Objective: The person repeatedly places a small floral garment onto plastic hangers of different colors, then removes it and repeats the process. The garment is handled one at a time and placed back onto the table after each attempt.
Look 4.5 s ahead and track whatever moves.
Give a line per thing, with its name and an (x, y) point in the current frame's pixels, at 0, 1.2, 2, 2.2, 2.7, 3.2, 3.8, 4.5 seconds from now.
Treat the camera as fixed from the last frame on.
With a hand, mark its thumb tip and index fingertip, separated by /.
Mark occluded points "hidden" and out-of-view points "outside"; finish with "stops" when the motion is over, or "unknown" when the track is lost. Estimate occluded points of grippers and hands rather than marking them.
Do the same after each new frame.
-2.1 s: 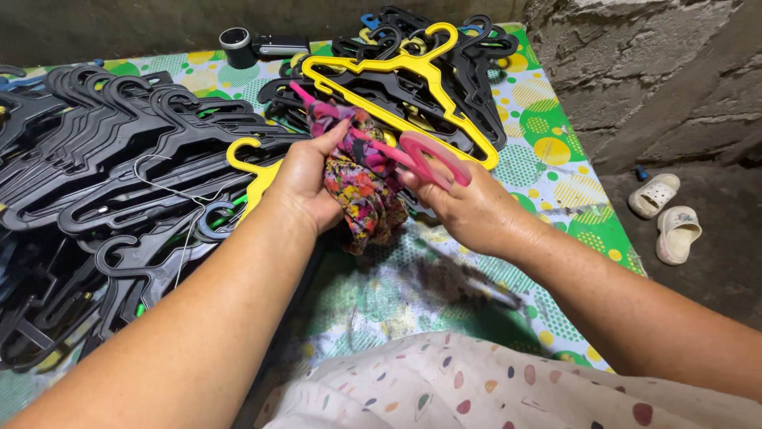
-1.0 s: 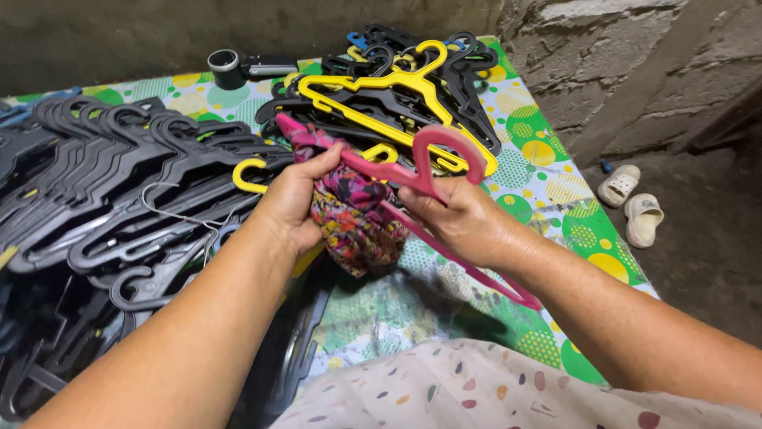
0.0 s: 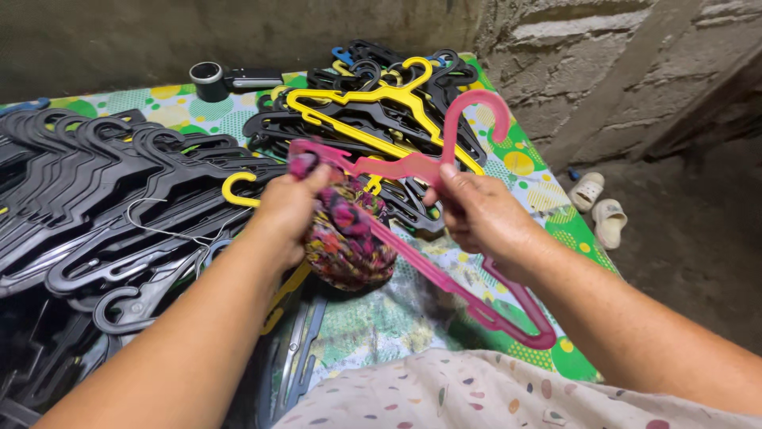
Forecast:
pink plastic hanger: (423, 205) (439, 198) (448, 174) (406, 155) (387, 110) (372, 151) (374, 174) (398, 162)
floral cloth garment: (343, 229) (325, 220) (343, 211) (317, 213) (362, 162) (379, 203) (329, 197) (372, 175)
left hand: (325, 161)/(339, 172) (246, 132)/(270, 131) (313, 126)/(321, 131) (267, 117)/(279, 124) (377, 140)/(385, 139) (404, 155)/(404, 151) (338, 118)/(326, 129) (394, 100)/(375, 79)
right hand: (449, 170)/(432, 205) (473, 152)/(456, 197) (479, 153)/(454, 182) (472, 201)/(448, 222) (443, 172)/(433, 187) (430, 188)/(435, 209) (431, 220)/(443, 236) (446, 192)/(448, 208)

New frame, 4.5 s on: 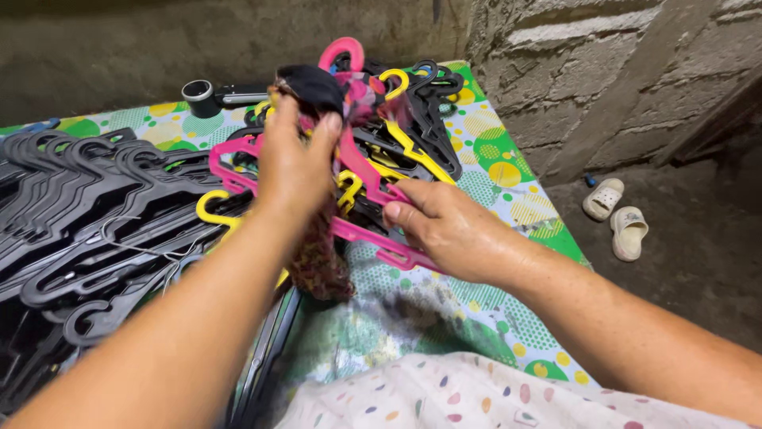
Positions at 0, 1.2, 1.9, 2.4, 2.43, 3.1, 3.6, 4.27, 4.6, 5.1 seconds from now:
pink plastic hanger: (339, 179) (333, 211) (336, 217) (359, 213) (359, 213) (334, 227) (311, 174) (355, 142) (350, 130) (301, 135)
floral cloth garment: (319, 191) (305, 211) (282, 207) (293, 209) (296, 209) (288, 227) (284, 241) (332, 266) (347, 250) (326, 264)
left hand: (337, 116)/(324, 95) (301, 147)/(296, 164) (298, 90)/(296, 92) (302, 83)/(300, 84) (304, 87)/(298, 86) (245, 89)/(266, 97) (379, 196)/(376, 164) (345, 203)/(352, 171) (349, 184)/(328, 167) (305, 156)/(314, 160)
right hand: (388, 211)/(395, 226) (387, 224)/(389, 247) (412, 226)/(413, 248) (435, 215)/(448, 238) (435, 215)/(449, 239) (404, 238)/(410, 245) (384, 222)/(379, 222) (411, 159)/(403, 189) (409, 151)/(387, 180) (361, 176)/(359, 210)

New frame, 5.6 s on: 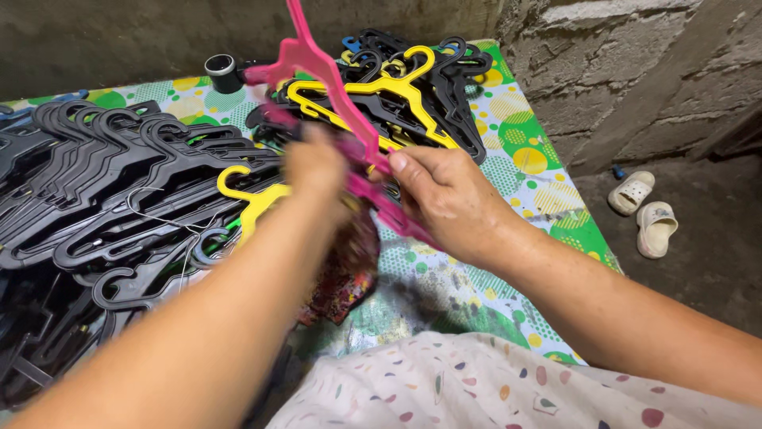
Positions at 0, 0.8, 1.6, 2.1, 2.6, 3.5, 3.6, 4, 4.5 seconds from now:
pink plastic hanger: (327, 107) (351, 136) (370, 75) (382, 77) (444, 99) (438, 88) (445, 88) (442, 85) (461, 67)
floral cloth garment: (345, 238) (282, 226) (367, 241) (364, 244) (370, 243) (366, 254) (373, 247) (376, 250) (415, 250)
left hand: (320, 124)/(333, 141) (245, 117)/(238, 124) (398, 149)/(393, 169) (408, 160)/(417, 170) (435, 196)/(424, 191) (413, 189)/(401, 205) (404, 171)/(403, 188) (409, 183)/(424, 179) (435, 197)/(446, 207)
right hand: (395, 162)/(381, 190) (444, 164)/(417, 192) (432, 125)/(400, 142) (421, 118)/(397, 129) (443, 90)/(421, 98) (443, 84)/(418, 88) (447, 85)/(421, 85) (452, 70)/(422, 74) (467, 46)/(435, 52)

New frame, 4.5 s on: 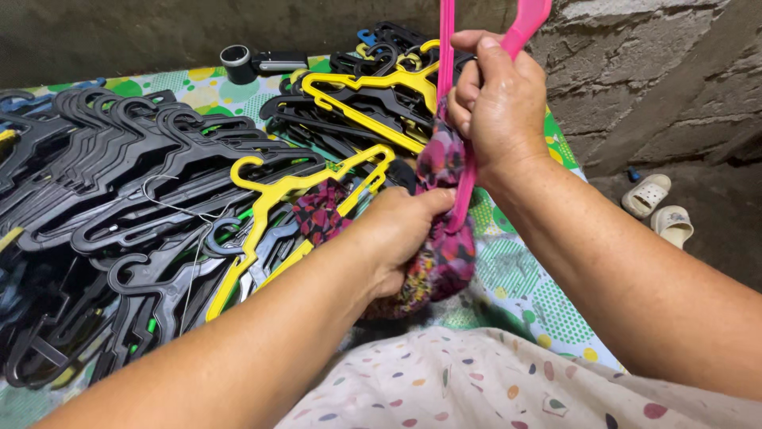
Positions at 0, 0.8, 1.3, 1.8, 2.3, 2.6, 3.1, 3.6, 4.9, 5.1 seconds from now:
pink plastic hanger: (482, 60) (514, 71) (453, 138) (434, 127) (472, 155) (430, 141) (430, 192) (429, 209) (409, 197) (393, 198)
floral cloth garment: (429, 244) (356, 223) (299, 192) (351, 211) (324, 225) (316, 219) (316, 215) (312, 224) (330, 227) (329, 214)
left hand: (451, 191)/(461, 202) (390, 151)/(387, 161) (219, 66)/(280, 91) (340, 117)/(353, 131) (348, 144)/(341, 144) (330, 104)/(313, 98) (298, 72)/(298, 122) (246, 109)/(273, 137) (306, 157)/(318, 157) (288, 127)/(305, 138)
right hand: (490, 38)/(456, 43) (499, 35)/(481, 61) (436, 189)/(456, 205) (410, 172)/(421, 190) (425, 213)/(438, 212) (460, 164)/(477, 145) (458, 211)/(444, 213) (467, 229)/(455, 235) (469, 228)/(449, 215) (455, 237)/(439, 223)

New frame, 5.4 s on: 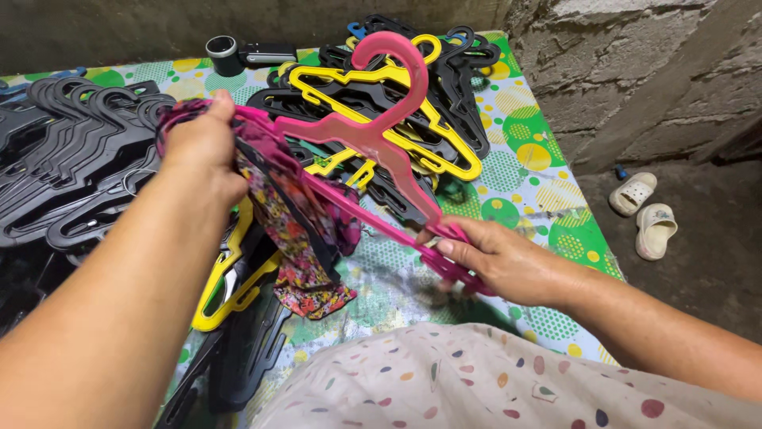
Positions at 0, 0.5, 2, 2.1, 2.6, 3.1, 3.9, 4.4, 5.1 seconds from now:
pink plastic hanger: (357, 167) (342, 156) (357, 170) (356, 180) (362, 191) (363, 186) (382, 152) (389, 124) (381, 110)
floral cloth garment: (289, 209) (296, 198) (291, 183) (291, 181) (304, 192) (284, 189) (269, 203) (309, 208) (325, 181)
left hand: (226, 89)/(247, 103) (287, 73)/(293, 120) (346, 51)/(323, 47) (350, 48)/(326, 47) (344, 37)/(327, 60) (227, 21)/(262, 50) (120, 115)/(177, 116) (252, 114)/(250, 123) (372, 80)/(374, 105)
right hand: (438, 242)/(421, 246) (418, 223)/(405, 224) (458, 235)/(435, 223) (460, 244)/(432, 227) (467, 248)/(441, 229) (470, 234)/(457, 215) (468, 240)/(460, 235) (463, 221)/(450, 220) (408, 155)/(407, 182)

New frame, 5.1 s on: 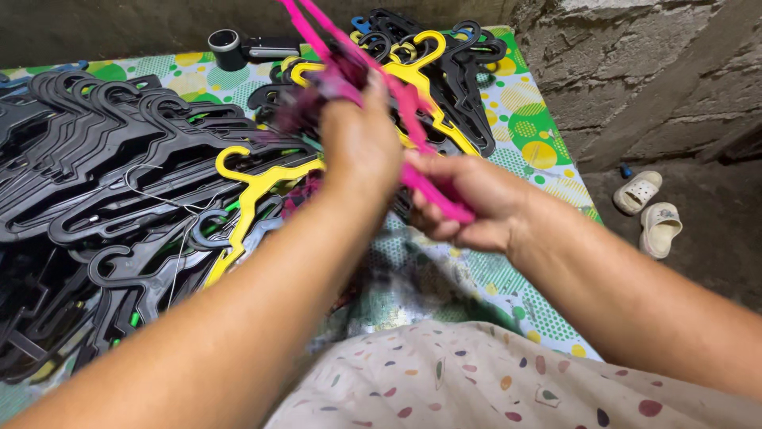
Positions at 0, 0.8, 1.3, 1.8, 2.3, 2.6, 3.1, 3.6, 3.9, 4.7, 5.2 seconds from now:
pink plastic hanger: (387, 107) (392, 76) (379, 95) (400, 67) (404, 62) (400, 60) (392, 69) stops
floral cloth garment: (327, 179) (355, 204) (298, 184) (349, 197) (340, 232) (314, 246) (291, 241) (260, 253) (252, 271) (355, 234) (345, 226)
yellow plastic hanger: (262, 185) (262, 185) (262, 185) (262, 185) (262, 185) (262, 185) (276, 179) (248, 176) (280, 208) (379, 188) (391, 178)
left hand: (377, 76)/(378, 101) (389, 114)/(401, 123) (266, 58)/(265, 72) (397, 115)/(399, 155) (373, 204)/(361, 242) (326, 209)/(327, 230) (273, 226)/(235, 214) (226, 217)/(213, 206) (241, 219)/(237, 209) (362, 160)/(359, 154) (344, 158)/(346, 161)
right hand: (413, 153)/(412, 181) (404, 147)/(411, 161) (431, 197)/(446, 207) (441, 118)/(424, 143) (449, 95)/(458, 120) (450, 92)/(460, 59) (442, 146)/(446, 96) (412, 182)/(417, 145) (381, 181)/(387, 146) (404, 199)/(423, 210) (430, 200)/(437, 197)

